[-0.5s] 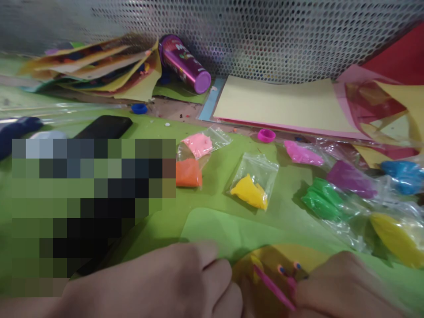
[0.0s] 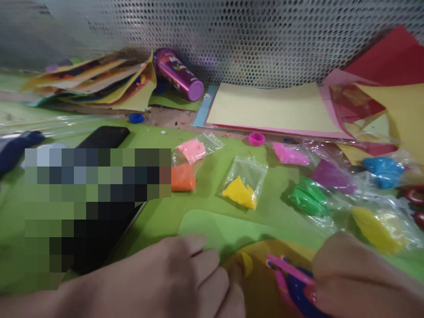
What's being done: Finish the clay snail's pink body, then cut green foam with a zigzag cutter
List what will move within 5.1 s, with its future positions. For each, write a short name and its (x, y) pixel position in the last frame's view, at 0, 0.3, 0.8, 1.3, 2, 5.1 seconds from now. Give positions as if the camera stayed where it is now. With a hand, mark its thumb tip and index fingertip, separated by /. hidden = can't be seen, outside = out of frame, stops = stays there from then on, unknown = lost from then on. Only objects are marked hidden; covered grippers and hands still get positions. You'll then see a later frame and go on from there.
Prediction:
pink plastic sculpting tool: hidden (396, 223) outside (418, 207) hidden hidden
left hand: (213, 301)/(219, 298) (228, 287)/(246, 265) (240, 310)/(254, 276) (235, 305)/(257, 273) (255, 292)/(262, 261) unknown

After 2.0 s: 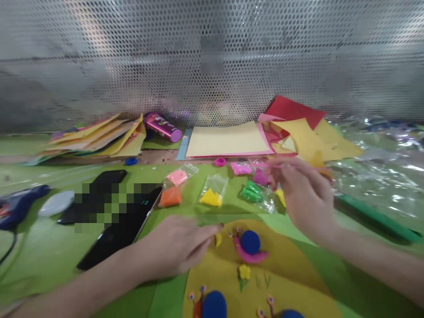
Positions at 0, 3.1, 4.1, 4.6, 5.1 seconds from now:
pink plastic sculpting tool: (282, 163) (327, 197) (304, 242) (316, 216) (316, 216)
green utility knife: (374, 218) (374, 218) (374, 218) (374, 218) (417, 211)
right hand: (281, 167)/(267, 172) (316, 198)/(307, 192) (290, 253)/(289, 245) (337, 208)/(331, 190) (380, 161)/(349, 160)

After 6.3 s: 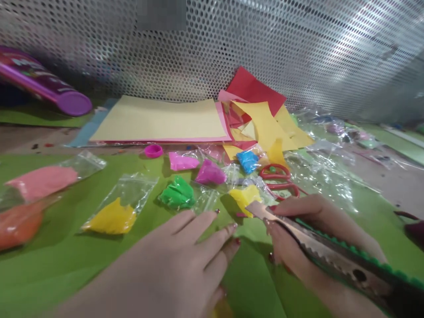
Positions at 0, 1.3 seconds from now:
left hand: (237, 274)/(235, 244) outside/(146, 294)
right hand: (269, 217)/(276, 218) (196, 253)/(208, 260)

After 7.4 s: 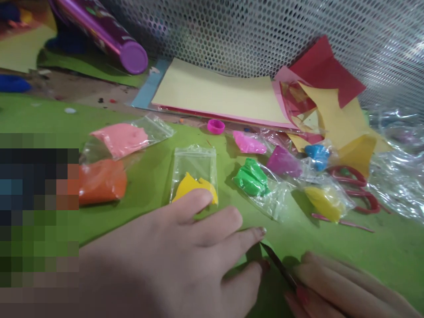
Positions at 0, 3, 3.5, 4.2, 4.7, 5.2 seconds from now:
left hand: (248, 269)/(248, 264) (237, 271)/(263, 257) (236, 268)/(264, 254) (244, 274)/(263, 257) unknown

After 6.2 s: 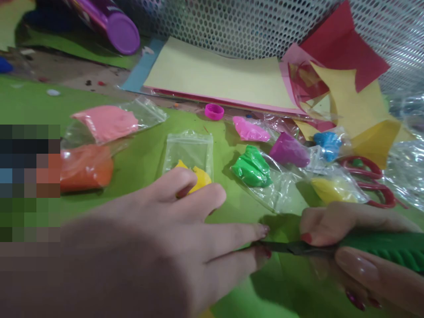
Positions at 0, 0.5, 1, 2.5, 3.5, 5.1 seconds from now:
green utility knife: (366, 246) (365, 247) (370, 245) (375, 241) (374, 237) (370, 207)
left hand: (225, 267)/(266, 249) (210, 266)/(266, 254) (211, 266)/(266, 251) (222, 272)/(267, 253) (215, 273)/(265, 255) unknown
right hand: (338, 233)/(315, 234) (327, 259)/(311, 244) (334, 239)/(323, 241) (329, 236)/(310, 235) (327, 232)/(315, 237) (299, 208)/(304, 229)

